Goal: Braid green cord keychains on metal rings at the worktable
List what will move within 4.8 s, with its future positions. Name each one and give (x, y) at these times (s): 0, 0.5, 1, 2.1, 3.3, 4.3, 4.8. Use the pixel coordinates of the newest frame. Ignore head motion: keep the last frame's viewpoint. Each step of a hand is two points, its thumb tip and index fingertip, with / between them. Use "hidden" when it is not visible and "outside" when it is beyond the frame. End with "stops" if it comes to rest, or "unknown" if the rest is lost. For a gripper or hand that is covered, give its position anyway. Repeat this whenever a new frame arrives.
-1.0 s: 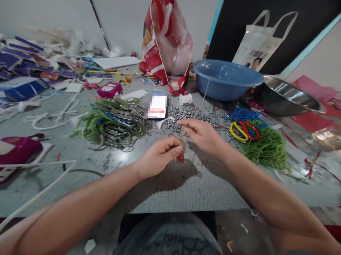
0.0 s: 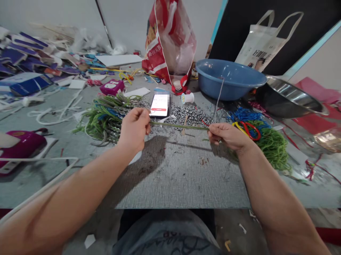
olive green cord: (180, 126) (173, 141) (182, 127) (168, 138) (181, 141) stops
long thin metal needle: (218, 101) (212, 105) (214, 102) (205, 105) stops
left hand: (149, 113)/(151, 116) (187, 150)/(190, 152) (163, 126)/(164, 132) (183, 150)/(185, 153) (190, 144)/(189, 150) (188, 145)/(191, 146) (190, 144)/(191, 145)
right hand: (207, 129)/(210, 139) (183, 151)/(187, 159) (201, 129)/(204, 138) (184, 144)/(191, 153) (185, 147)/(181, 137) (190, 141)/(188, 142) (185, 148)/(183, 134)

